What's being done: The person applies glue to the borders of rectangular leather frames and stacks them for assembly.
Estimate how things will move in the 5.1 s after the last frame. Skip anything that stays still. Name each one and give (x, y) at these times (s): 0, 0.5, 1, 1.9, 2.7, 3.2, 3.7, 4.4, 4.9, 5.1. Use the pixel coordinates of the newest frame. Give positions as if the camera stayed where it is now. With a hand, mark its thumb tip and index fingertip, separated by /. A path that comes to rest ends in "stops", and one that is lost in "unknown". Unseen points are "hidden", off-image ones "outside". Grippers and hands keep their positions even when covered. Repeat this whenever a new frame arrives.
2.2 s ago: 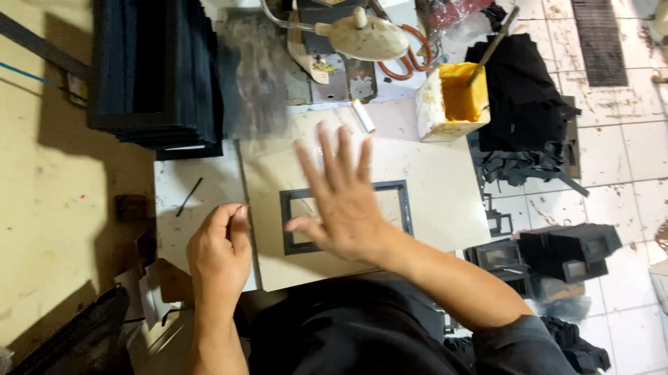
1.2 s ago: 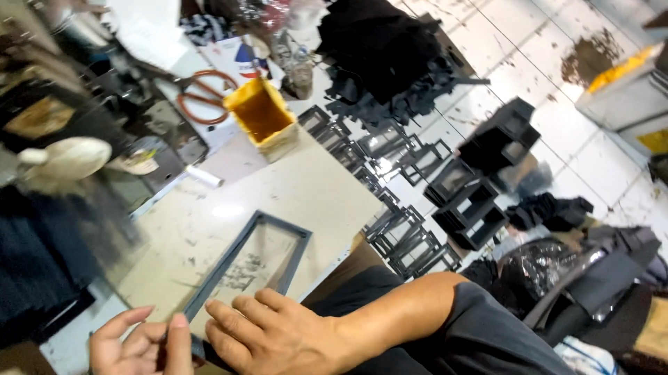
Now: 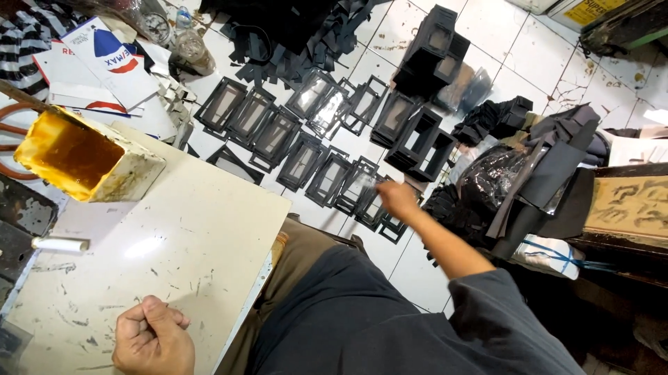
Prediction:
dark rectangular leather frame: outside outside outside outside outside (145, 308) stops
small white glue applicator stick: (61, 245) (61, 245) (61, 245) (95, 225) (72, 252) (114, 143) (64, 131) (86, 122) outside (42, 282)
left hand: (153, 297)/(164, 309) (133, 301)/(164, 315) outside/(165, 312) outside outside (92, 304)/(70, 284) (145, 302)/(79, 273) (123, 304)/(57, 284) (120, 302)/(43, 283) (121, 302)/(33, 287)
right hand: (379, 191)/(376, 190) (354, 175)/(347, 171) (138, 317)/(91, 294) (115, 213)/(108, 203) (93, 228)/(85, 215) (135, 120)/(127, 105) (74, 117)/(63, 98) (76, 95)/(87, 87) outside (53, 260)/(46, 254)

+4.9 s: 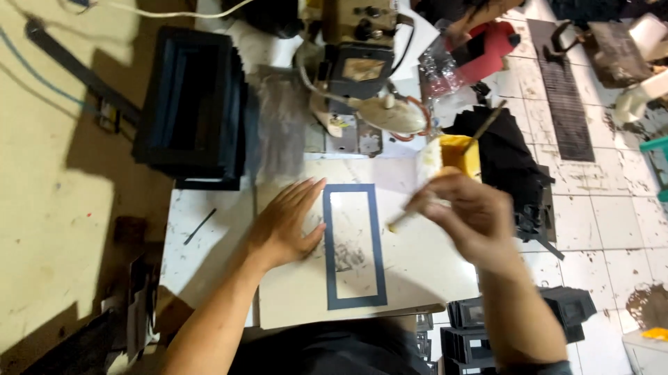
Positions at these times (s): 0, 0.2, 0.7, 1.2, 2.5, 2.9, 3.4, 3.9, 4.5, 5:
small white glue applicator stick: (407, 216) (350, 186) (342, 181) (339, 197) (343, 297) (475, 217) (461, 161) (472, 163) (321, 220) (316, 220)
left hand: (322, 227)/(320, 180) (323, 228)/(320, 177) (324, 228)/(319, 174) (322, 228)/(319, 174) (324, 224)/(315, 172) (335, 242)/(335, 204) (300, 279)/(302, 279) (303, 258)/(295, 228) (306, 249)/(303, 215) (304, 250)/(303, 221)
right hand: (424, 207)/(417, 195) (358, 182)/(355, 176) (349, 177)/(347, 172) (347, 194)/(348, 185) (342, 310)/(340, 295) (494, 216)/(495, 208) (464, 159)/(466, 151) (480, 155)/(478, 153) (329, 220)/(328, 209) (326, 219)/(324, 208)

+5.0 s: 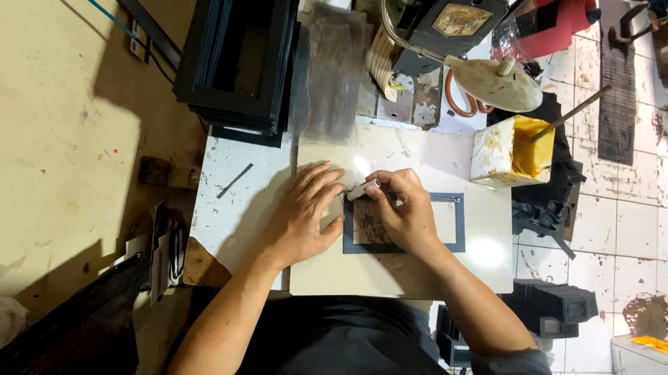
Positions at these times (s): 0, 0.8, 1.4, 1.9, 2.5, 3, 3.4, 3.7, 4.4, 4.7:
dark rectangular leather frame: (404, 223) (404, 223) (402, 215) (383, 219) (395, 217) (390, 212) stops
small white glue applicator stick: (362, 191) (361, 243) (541, 161) (527, 147) (524, 170) (386, 147) (378, 146) (376, 164) (374, 234) (371, 261)
left hand: (340, 219)/(343, 188) (342, 211)/(341, 190) (383, 259)/(393, 228) (331, 207)/(323, 178) (352, 195)/(353, 138) (356, 199)/(355, 134) (357, 199)/(355, 134) (356, 198)/(352, 132) (353, 194)/(347, 132) (352, 192)/(346, 131)
right hand: (369, 191)/(368, 178) (358, 253)/(362, 238) (552, 164)/(562, 151) (532, 144)/(536, 135) (537, 157)/(532, 156) (393, 145)/(393, 137) (384, 142)/(384, 135) (381, 163)/(382, 151) (377, 240)/(375, 228) (380, 270)/(375, 255)

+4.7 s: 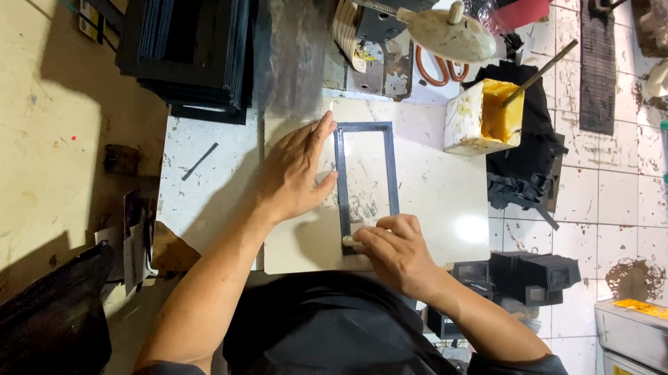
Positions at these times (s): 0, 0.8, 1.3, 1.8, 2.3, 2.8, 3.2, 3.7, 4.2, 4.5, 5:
dark rectangular leather frame: (367, 187) (367, 187) (367, 187) (367, 187) (373, 187) (362, 194) (376, 198) (382, 203) stops
small white glue applicator stick: (355, 241) (364, 157) (353, 156) (358, 234) (524, 162) (495, 116) (511, 119) (410, 181) (340, 169) (338, 175) (337, 220)
left hand: (333, 173)/(323, 110) (331, 173)/(325, 107) (330, 175)/(322, 110) (332, 172)/(323, 108) (359, 212)/(363, 176) (301, 227)/(309, 225) (311, 217)/(296, 166) (315, 198)/(314, 156) (319, 202)/(318, 161) (318, 200)/(317, 163) (319, 197)/(317, 167)
right hand: (364, 249)/(357, 234) (373, 160)/(372, 148) (355, 154)/(354, 145) (362, 246)/(357, 230) (533, 163)/(534, 158) (503, 112)/(507, 102) (523, 114)/(523, 106) (419, 181)/(417, 167) (347, 168)/(345, 156) (345, 174)/(344, 161) (345, 229)/(340, 211)

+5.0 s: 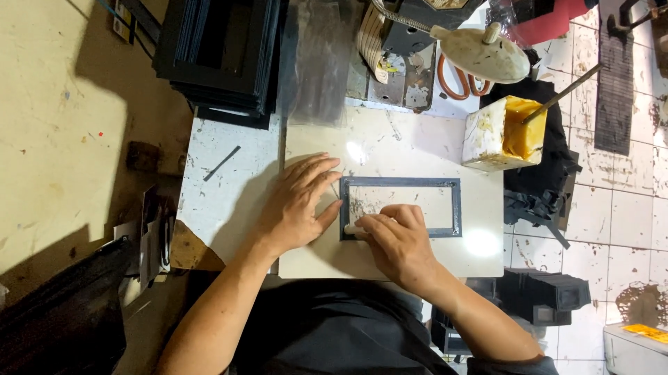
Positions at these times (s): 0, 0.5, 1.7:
small white glue applicator stick: (357, 228) (443, 140) (440, 120)
left hand: (339, 205)/(338, 175) (333, 202)/(333, 182) (334, 116)/(336, 91)
right hand: (363, 238)/(360, 220) (453, 160)/(451, 145) (393, 165)/(391, 147)

